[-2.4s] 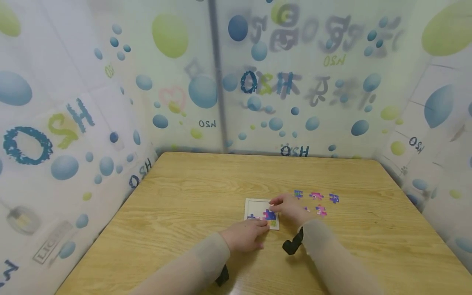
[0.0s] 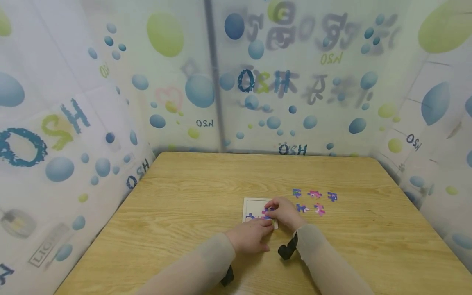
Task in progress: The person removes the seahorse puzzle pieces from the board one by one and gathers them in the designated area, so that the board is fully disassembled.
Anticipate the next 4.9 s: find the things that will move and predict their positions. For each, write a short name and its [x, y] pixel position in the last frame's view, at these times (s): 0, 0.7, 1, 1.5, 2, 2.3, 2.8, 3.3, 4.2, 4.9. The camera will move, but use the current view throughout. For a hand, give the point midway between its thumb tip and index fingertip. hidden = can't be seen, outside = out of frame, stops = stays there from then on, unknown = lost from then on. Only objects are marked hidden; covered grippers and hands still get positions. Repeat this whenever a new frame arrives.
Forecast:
purple puzzle piece with pink tab: [267, 214] [267, 213] [267, 213] [268, 213] [268, 213] [268, 212] [268, 211] [277, 207] [323, 207] [337, 210]
right hand: [262, 212] [263, 212] [265, 211] [265, 211] [265, 211] [265, 210] [265, 207] [273, 205] [320, 206] [333, 211]

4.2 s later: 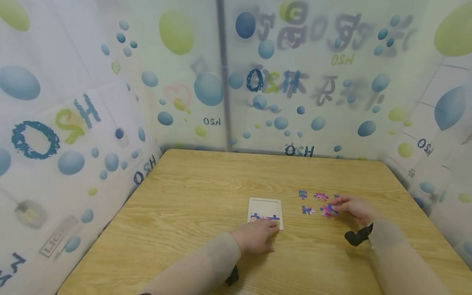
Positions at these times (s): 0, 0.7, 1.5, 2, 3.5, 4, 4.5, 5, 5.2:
purple puzzle piece with pink tab: [330, 210] [345, 213] stops
right hand: [326, 208] [339, 214] [334, 205] [300, 200] [270, 215] [269, 215] [256, 214] [250, 218] [251, 218]

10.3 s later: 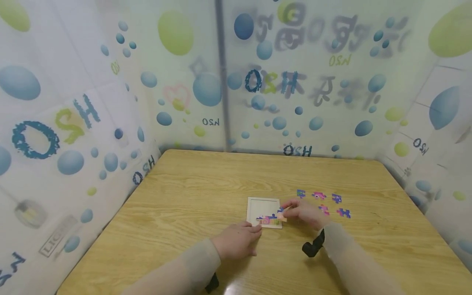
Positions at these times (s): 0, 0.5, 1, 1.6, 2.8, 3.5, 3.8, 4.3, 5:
blue and peach puzzle piece: [282, 216] [303, 221] [311, 226] stops
right hand: [277, 212] [299, 219] [307, 224] [305, 220] [258, 220] stops

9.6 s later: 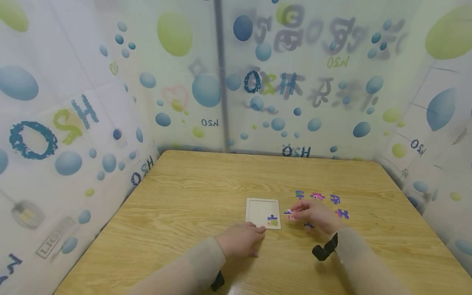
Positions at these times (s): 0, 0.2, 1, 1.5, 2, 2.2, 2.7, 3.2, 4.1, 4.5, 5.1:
pink and white puzzle piece: [291, 214] [302, 216] [326, 226] [327, 228] stops
right hand: [288, 214] [297, 216] [323, 225] [324, 227] [323, 225] [314, 220] [283, 215] [267, 219] stops

